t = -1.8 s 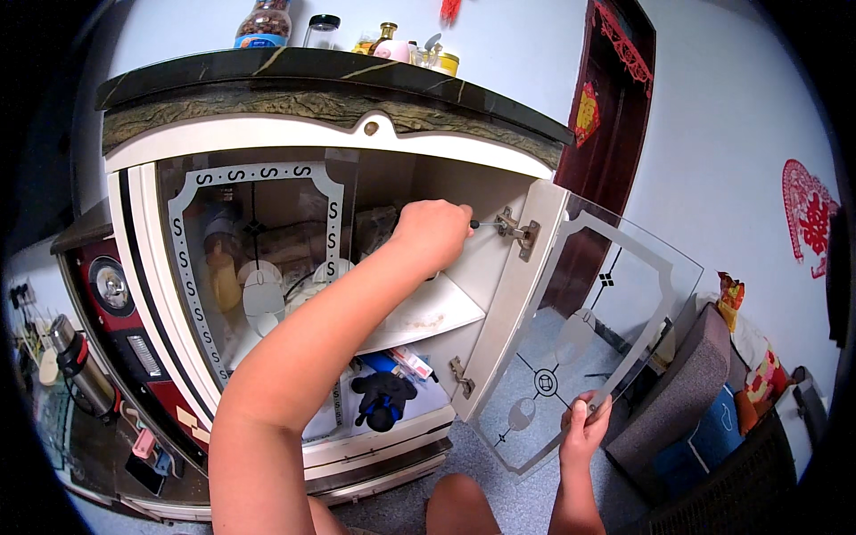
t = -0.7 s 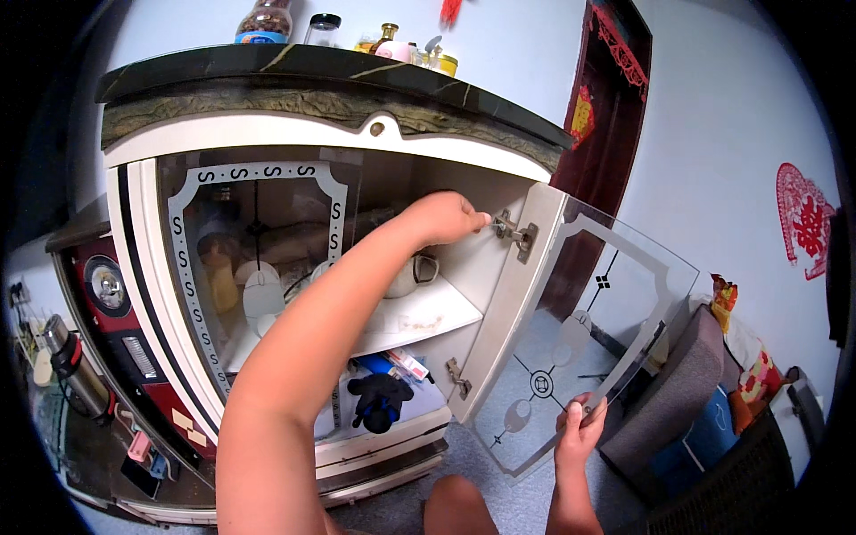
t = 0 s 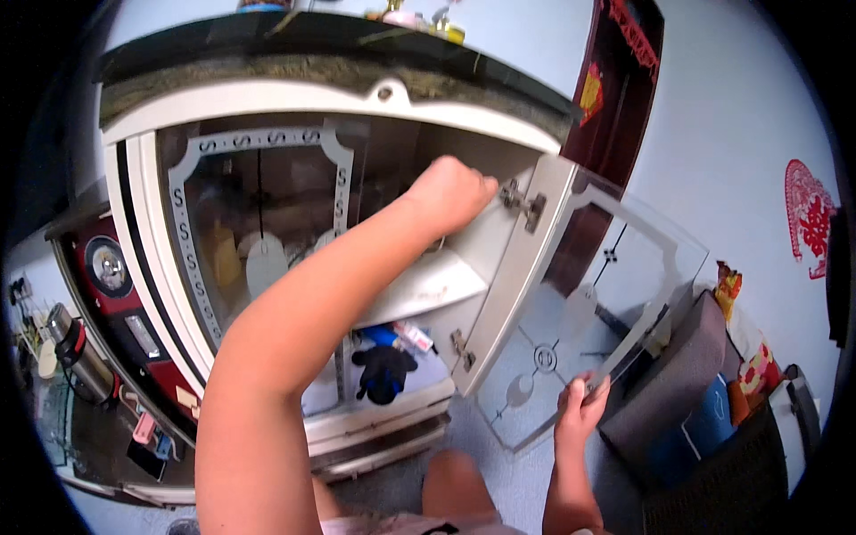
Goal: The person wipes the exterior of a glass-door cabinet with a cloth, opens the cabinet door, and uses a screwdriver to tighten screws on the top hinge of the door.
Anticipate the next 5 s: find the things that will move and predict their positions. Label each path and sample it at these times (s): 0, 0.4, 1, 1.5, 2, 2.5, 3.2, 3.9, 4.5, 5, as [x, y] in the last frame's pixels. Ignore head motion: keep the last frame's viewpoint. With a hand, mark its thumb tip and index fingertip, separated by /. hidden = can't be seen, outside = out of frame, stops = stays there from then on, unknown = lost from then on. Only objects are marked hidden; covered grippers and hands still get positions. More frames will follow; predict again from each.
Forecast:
black and yellow screwdriver: [492, 186] [465, 335] [436, 358] [436, 358] [435, 356] [437, 349] [437, 363] [439, 349] [432, 359] [434, 350]
patterned glass cabinet door: [575, 310] [586, 306] [592, 314] [593, 315] [590, 313] [582, 312] stops
left hand: [474, 193]/[470, 192] [461, 339]/[447, 339] [435, 361]/[429, 360] [435, 359]/[429, 359] [435, 358]/[430, 356] [432, 353]/[432, 344] [437, 354]/[437, 361] [430, 358]/[429, 347] [432, 355]/[437, 363] [428, 356]/[423, 350]
right hand: [577, 374]/[583, 373] [590, 369]/[596, 365] [598, 375]/[603, 371] [599, 377]/[604, 371] [597, 375]/[602, 372] [583, 383]/[591, 378] stops

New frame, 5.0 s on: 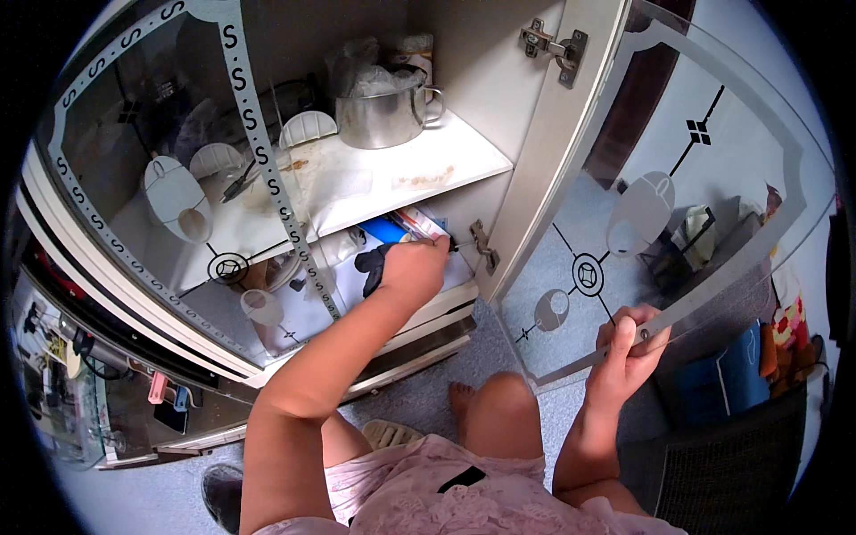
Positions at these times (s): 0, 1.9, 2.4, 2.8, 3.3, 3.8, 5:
left hand: [444, 256]/[438, 249] [447, 250]/[451, 256] [447, 255]/[447, 251] [448, 254]/[445, 248] [454, 249]/[458, 261] [455, 258]/[451, 253] [453, 252]/[449, 253]

